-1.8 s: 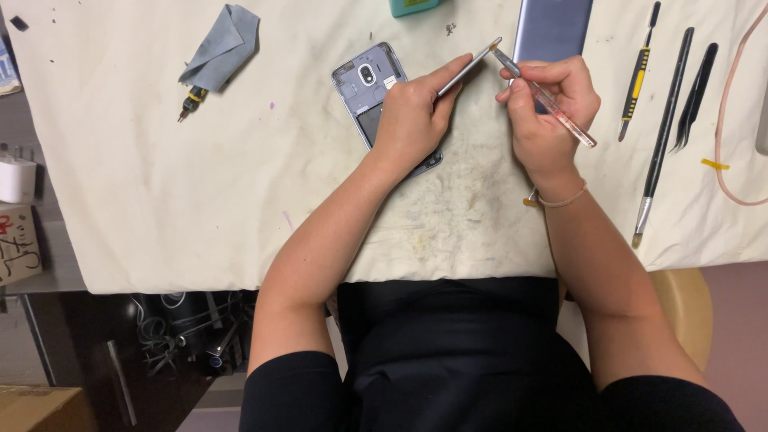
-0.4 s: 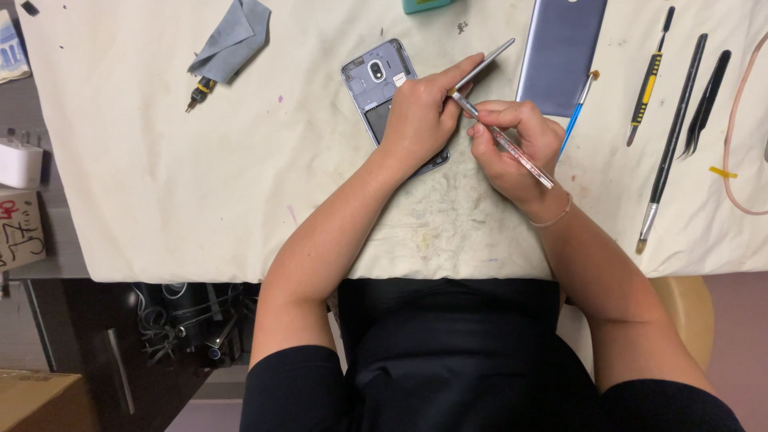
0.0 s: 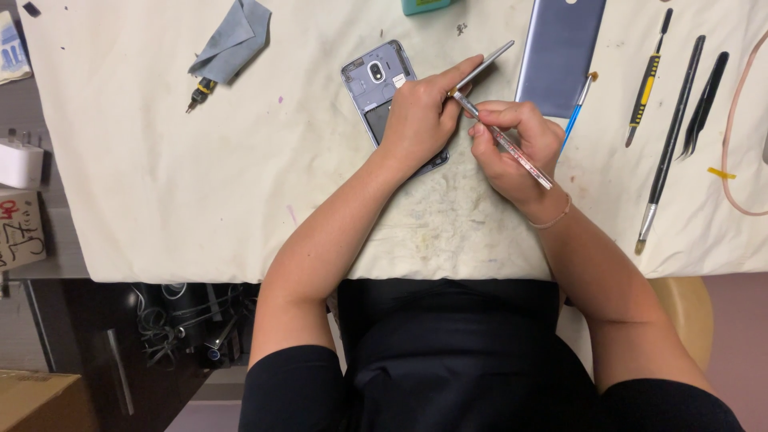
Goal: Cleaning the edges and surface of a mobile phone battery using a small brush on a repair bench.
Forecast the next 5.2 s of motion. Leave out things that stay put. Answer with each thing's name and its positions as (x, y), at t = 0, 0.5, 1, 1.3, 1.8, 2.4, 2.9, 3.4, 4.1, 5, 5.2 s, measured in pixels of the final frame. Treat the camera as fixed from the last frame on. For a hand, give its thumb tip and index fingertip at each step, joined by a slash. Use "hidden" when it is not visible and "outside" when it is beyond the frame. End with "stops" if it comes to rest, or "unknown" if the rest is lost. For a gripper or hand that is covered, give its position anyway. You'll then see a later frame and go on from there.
small brush with pink glitter handle: (502, 139) (511, 131) (514, 130) (526, 122) (538, 108) (557, 99) (558, 100) (540, 110) (517, 127) (498, 142) (501, 139)
left hand: (445, 104)/(480, 59) (459, 94)/(480, 58) (455, 96)/(486, 55) (463, 88)/(485, 57) (464, 86)/(487, 56) (465, 87)/(486, 57) (464, 86)/(486, 56) (465, 87)/(486, 57) (463, 88)/(484, 56) (442, 105)/(483, 58) (446, 101)/(483, 57)
right hand: (480, 122)/(489, 120) (488, 115)/(496, 115) (490, 113)/(500, 114) (501, 103)/(512, 104) (516, 90)/(524, 88) (538, 76)/(543, 77) (539, 78)/(546, 79) (518, 89)/(526, 90) (494, 110)/(504, 110) (475, 125)/(483, 123) (478, 122)/(489, 120)

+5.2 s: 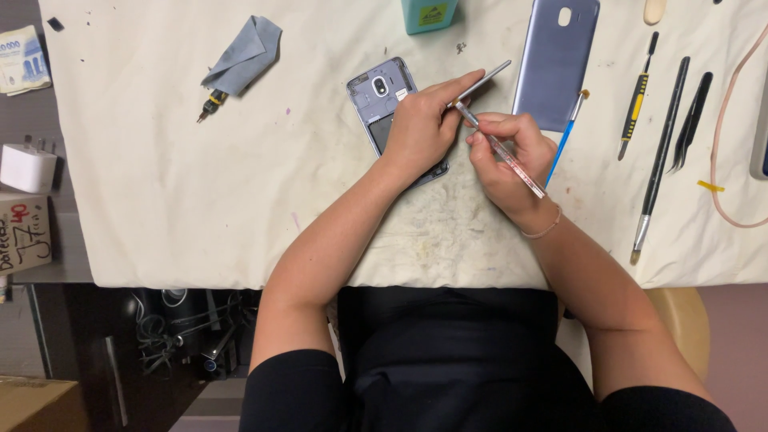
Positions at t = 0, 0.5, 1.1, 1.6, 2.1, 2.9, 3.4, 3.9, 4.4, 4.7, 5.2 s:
small brush with pink glitter handle: (499, 149) (508, 142) (516, 137) (534, 122) (544, 113) (550, 112) (550, 113) (548, 114) (540, 119) (538, 120) (535, 123)
left hand: (447, 114)/(481, 73) (460, 106)/(482, 74) (464, 102)/(484, 72) stops
right hand: (478, 133)/(488, 131) (487, 126)/(494, 122) (493, 121)/(504, 120) (512, 105)/(522, 106) (522, 95)/(532, 98) (529, 93)/(537, 95) (531, 93)/(536, 94) (528, 94)/(535, 95) (520, 98)/(528, 101) (517, 99)/(526, 101) (514, 104)/(523, 106)

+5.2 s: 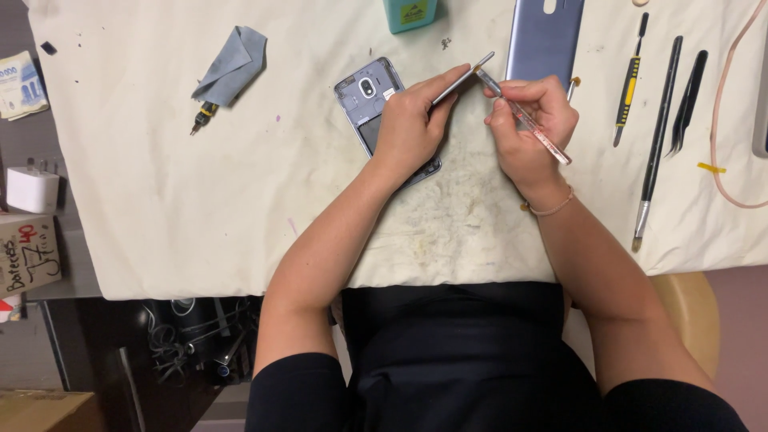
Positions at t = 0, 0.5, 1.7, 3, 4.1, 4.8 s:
small brush with pink glitter handle: (522, 115) (520, 119) (509, 125) (499, 133) (492, 138) (493, 138)
right hand: (500, 97)/(509, 98) (496, 102)/(508, 103) (485, 109)/(496, 108) (479, 119)/(486, 116) (472, 124)/(479, 119) (474, 124)/(481, 120)

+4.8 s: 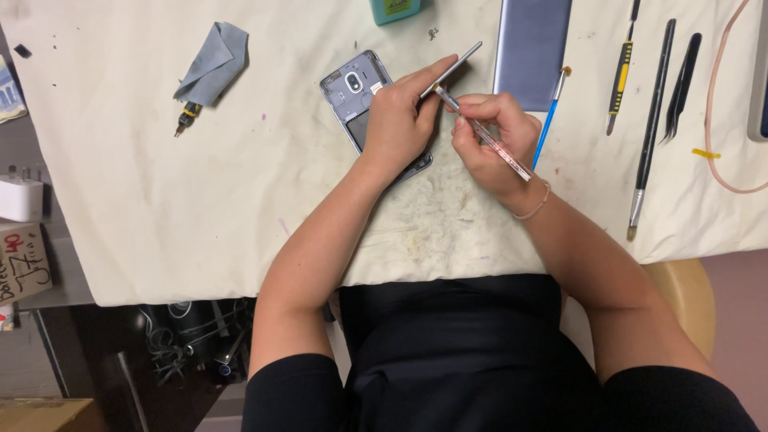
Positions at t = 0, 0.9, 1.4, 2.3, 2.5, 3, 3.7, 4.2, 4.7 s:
small brush with pink glitter handle: (482, 132) (476, 138) (552, 97) (533, 97) (519, 106) (506, 123) (495, 135) (491, 139) (502, 133)
left hand: (432, 98)/(454, 57) (422, 113)/(462, 56) (446, 65)/(443, 45) (458, 84)/(465, 51) (456, 85)/(465, 47) (454, 91)/(465, 56) (442, 101)/(464, 55) (448, 96)/(465, 57) (444, 98)/(460, 52)
right hand: (462, 118)/(469, 114) (454, 126)/(458, 117) (534, 73)/(540, 74) (509, 77)/(521, 77) (494, 87)/(504, 85) (478, 105)/(491, 106) (467, 119)/(479, 118) (465, 124)/(473, 121) (476, 117)/(486, 116)

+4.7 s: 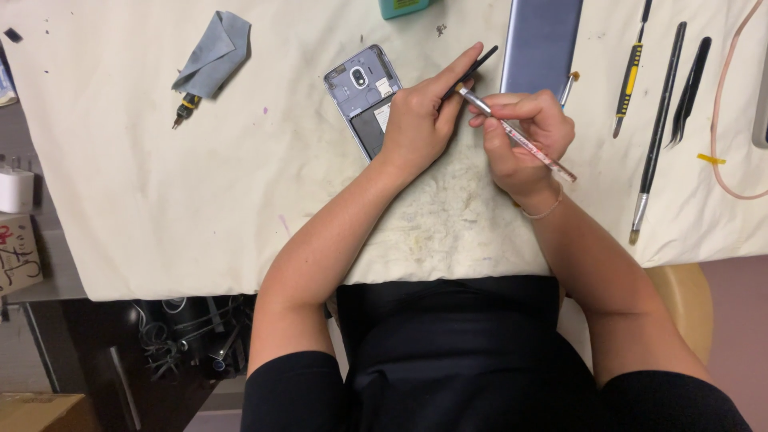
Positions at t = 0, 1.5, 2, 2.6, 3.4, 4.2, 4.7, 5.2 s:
small brush with pink glitter handle: (516, 133) (542, 111) (544, 110) (530, 120) (509, 137) (500, 147) (508, 139) (535, 116)
left hand: (455, 95)/(474, 48) (470, 89)/(488, 54) (470, 88)/(484, 54) (470, 89)/(481, 54) (450, 100)/(479, 55) (465, 89)/(481, 54) (451, 99)/(479, 54) (469, 88)/(481, 55)
right hand: (490, 116)/(500, 115) (520, 89)/(528, 89) (521, 88)/(532, 91) (504, 99)/(515, 103) (481, 119)/(493, 121) (474, 128)/(483, 127) (483, 120)/(491, 120) (510, 93)/(519, 96)

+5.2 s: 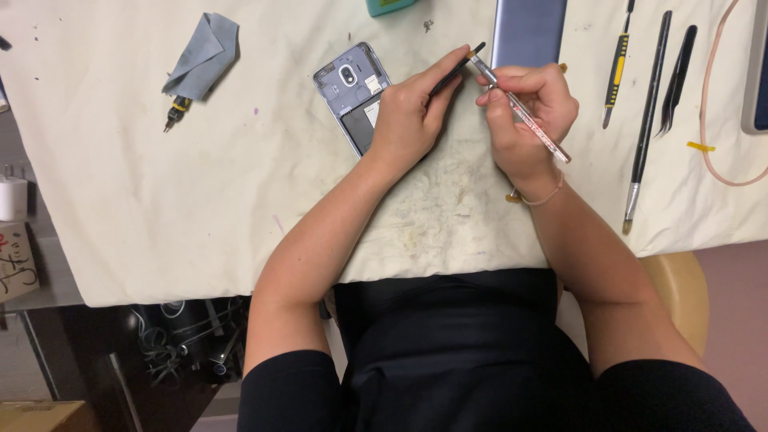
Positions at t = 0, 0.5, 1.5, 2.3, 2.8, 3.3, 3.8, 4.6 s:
small brush with pink glitter handle: (520, 108) (530, 100) (508, 120) (492, 134) (549, 105) (550, 89) (535, 81) (527, 89)
left hand: (455, 83)/(465, 50) (454, 84)/(465, 50) (453, 86)/(465, 52) (439, 93)/(465, 48) (444, 77)/(451, 58) (444, 90)/(458, 64) (442, 84)/(452, 59) (443, 85)/(454, 59)
right hand: (495, 86)/(503, 89) (505, 80)/(516, 83) (480, 101)/(493, 104) (468, 118)/(477, 117) (528, 82)/(537, 84) (527, 67)/(530, 62) (517, 60)/(517, 60) (508, 68)/(510, 67)

